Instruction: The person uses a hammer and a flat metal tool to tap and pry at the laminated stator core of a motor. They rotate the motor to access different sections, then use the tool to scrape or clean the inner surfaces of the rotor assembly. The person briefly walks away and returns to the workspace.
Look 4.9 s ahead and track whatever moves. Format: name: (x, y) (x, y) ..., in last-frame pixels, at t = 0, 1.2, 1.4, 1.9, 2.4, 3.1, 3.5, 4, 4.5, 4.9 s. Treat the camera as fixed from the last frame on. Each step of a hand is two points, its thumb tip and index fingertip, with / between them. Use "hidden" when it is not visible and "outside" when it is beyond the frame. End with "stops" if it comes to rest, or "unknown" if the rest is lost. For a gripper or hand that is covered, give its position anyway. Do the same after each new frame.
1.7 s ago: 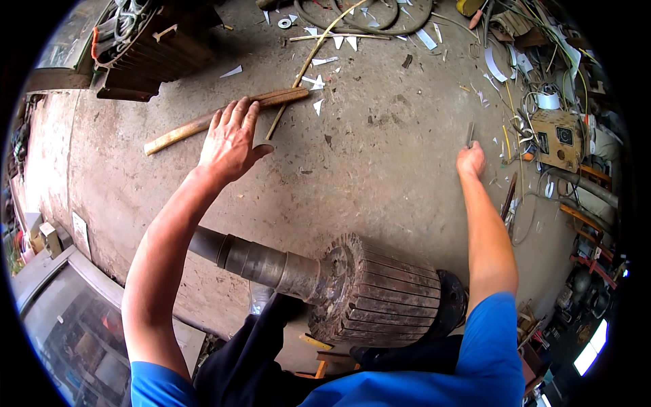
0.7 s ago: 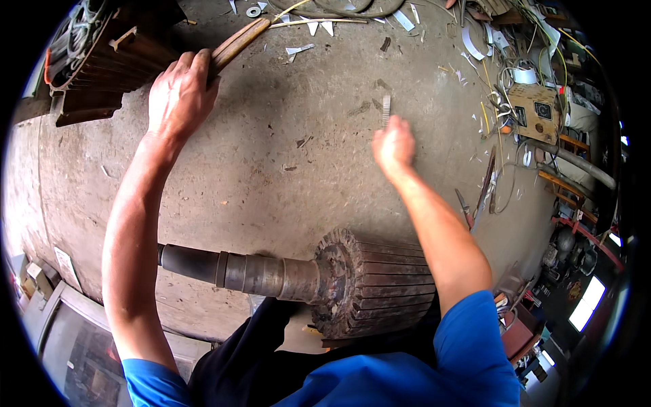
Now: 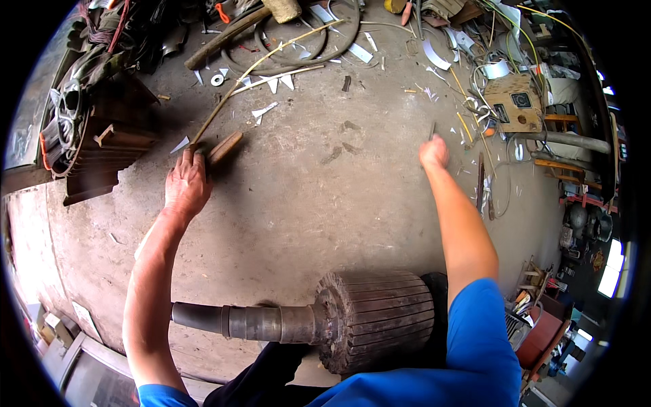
curved wooden stick: (198, 178) (184, 177) stops
flat gray metal blade: (432, 135) (443, 253) (445, 249) (455, 213) (480, 196) (336, 109) (458, 77) (463, 95) (381, 118) (293, 98)
motor rotor with shaft and brass rings: (374, 321) (376, 314) (373, 314) (388, 302) (399, 265) (411, 215) (411, 207) stops
coiled dark rubber hose: (300, 36) (300, 36) (300, 36) (300, 36) (300, 36) (300, 36) (300, 36) (300, 36) (307, 32) outside
left hand: (205, 172)/(199, 159) (377, 377)/(397, 356) (375, 374)/(396, 353) (384, 338)/(418, 292) (395, 322)/(432, 285) (439, 230)/(437, 174) (444, 210)/(429, 158) (447, 209)/(433, 162) (294, 85)/(288, 60) outside
right hand: (425, 143)/(430, 141) (446, 263)/(450, 260) (447, 259)/(450, 257) (459, 224)/(460, 221) (486, 207)/(488, 204) (346, 112)/(346, 115) (458, 83)/(458, 88) (461, 104)/(466, 106) (395, 123)/(401, 123) (308, 100)/(313, 101)

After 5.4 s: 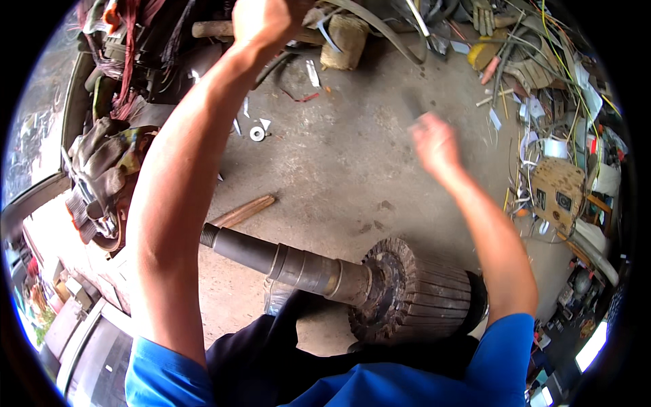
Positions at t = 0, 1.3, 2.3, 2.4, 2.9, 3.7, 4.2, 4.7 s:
flat gray metal blade: (415, 110) (494, 142) (501, 215) (503, 213) (488, 235) (497, 265) (443, 304) (461, 235)
motor rotor with shaft and brass rings: (410, 293) (410, 293) (410, 293) (410, 293) (410, 293) (423, 308) (430, 314) (432, 292)
coiled dark rubber hose: (351, 15) (351, 25) (324, 67) (307, 63) (329, 86) stops
left hand: outside (303, 4)/outside (280, 125)/(287, 110) (267, 125)/(273, 108) (424, 295)/(454, 251) (430, 324)/(452, 280) (389, 370)/(387, 369) (398, 348)/(420, 336)
right hand: (416, 132)/(420, 130) (485, 142)/(484, 147) (498, 221)/(499, 221) (501, 216)/(504, 217) (486, 241)/(489, 238) (494, 275)/(496, 272) (449, 315)/(453, 312) (473, 239)/(473, 236)

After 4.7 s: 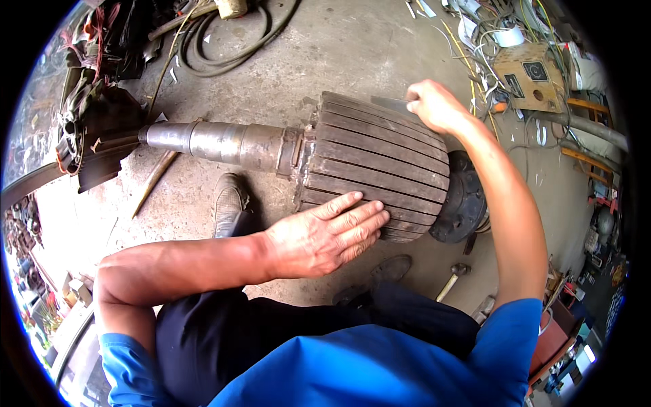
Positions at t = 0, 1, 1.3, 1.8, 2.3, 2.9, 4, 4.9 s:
flat gray metal blade: (395, 105) (419, 154) (364, 188) (382, 203) (451, 149) (432, 74) (336, 126) (426, 135)
motor rotor with shaft and brass rings: (371, 168) (369, 149) (372, 134) (380, 119) (383, 88) stops
left hand: (343, 252)/(374, 231) (340, 193)/(353, 152) (354, 129)/(369, 77) (379, 152)/(417, 120) (290, 202)/(297, 189) (299, 183)/(310, 163) (306, 211)/(301, 205) (287, 179)/(299, 170)
right hand: (410, 104)/(413, 104) (440, 177)/(439, 171) (384, 209)/(389, 207) (397, 214)/(399, 212) (460, 161)/(463, 156) (432, 96)/(435, 89) (353, 130)/(366, 122) (437, 148)/(445, 152)

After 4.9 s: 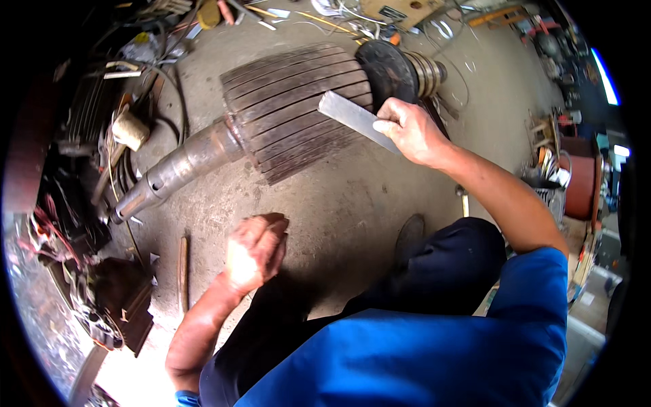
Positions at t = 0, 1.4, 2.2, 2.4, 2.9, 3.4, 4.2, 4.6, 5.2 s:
flat gray metal blade: (358, 121) (427, 137) (465, 98) (450, 96) (441, 92) (440, 90) (443, 89) (441, 87) (441, 96)
motor rotor with shaft and brass rings: (297, 110) (297, 110) (308, 102) (302, 104) (306, 101) (311, 97) (329, 87) (336, 85) (347, 82)
left hand: (282, 236)/(286, 224) (395, 142)/(405, 98) (365, 79)/(349, 56) (356, 83)/(340, 72) (355, 89)/(344, 75) (348, 93)/(344, 76) (356, 82)/(342, 72) stops
right hand: (374, 125)/(381, 122) (430, 158)/(434, 138) (452, 112)/(453, 93) (425, 103)/(437, 87) (419, 98)/(430, 85) (418, 94)/(429, 81) (419, 90)/(429, 80) (420, 90)/(429, 77) (420, 100)/(432, 89)

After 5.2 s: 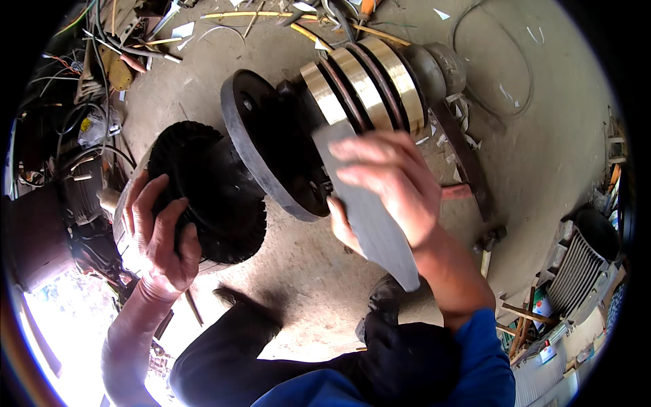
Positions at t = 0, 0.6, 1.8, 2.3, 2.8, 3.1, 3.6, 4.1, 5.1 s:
flat gray metal blade: (367, 206) (401, 256) (415, 246) (424, 252) (424, 252) (424, 252) (424, 252) hidden hidden
motor rotor with shaft and brass rings: (195, 196) (230, 254) (223, 222) (202, 221) (187, 207) (177, 205) (202, 209) (202, 209) (192, 195)
red-handled knife: (454, 191) (454, 191) (454, 191) (428, 212) (469, 182) (460, 69) (489, 76) (450, 8) (482, 35)
left hand: (182, 222)/(175, 199) (315, 152)/(258, 42) (292, 72)/(273, 55) (233, 177)/(224, 133) (218, 199)/(201, 186) (220, 190)/(201, 182) (274, 122)/(275, 76) (360, 32)/(353, 31) (327, 137)/(308, 53)
right hand: (334, 195)/(352, 178) (375, 246)/(390, 237) (396, 251)/(410, 250) (410, 192)/(407, 179) (450, 156)/(444, 146) (449, 66)/(463, 67) (496, 89)/(497, 78) (418, 15)/(445, 10) (422, 48)/(451, 38)

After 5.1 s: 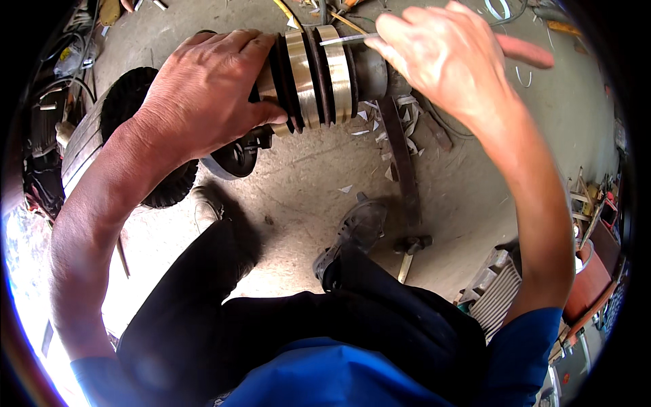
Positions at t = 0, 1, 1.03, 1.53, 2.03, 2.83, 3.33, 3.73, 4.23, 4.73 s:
motor rotor with shaft and brass rings: (137, 140) (131, 139) (131, 138) (131, 137) (132, 138) (139, 134) (158, 154) (152, 150) (155, 158) (138, 145)
red-handled knife: (432, 43) (448, 79) (438, 60) (435, 50) (445, 81) (422, 164) (412, 171) (407, 168) (420, 150) (407, 111)
left hand: (263, 107)/(268, 29) (269, 109)/(276, 31) (269, 109)/(275, 31) (268, 111)/(272, 29) (265, 111)/(272, 32) (334, 109)/(334, 18) (337, 60)/(318, 13) (335, 103)/(331, 32) (326, 27)/(318, 1) (254, 58)/(254, 40)
right hand: (375, 45)/(408, 42) (391, 71)/(418, 75) (387, 63)/(415, 66) (383, 52)/(412, 55) (386, 75)/(411, 76) (380, 159)/(403, 161) (372, 171)/(396, 174) (366, 167)/(388, 168) (381, 137)/(408, 147) (366, 98)/(395, 107)

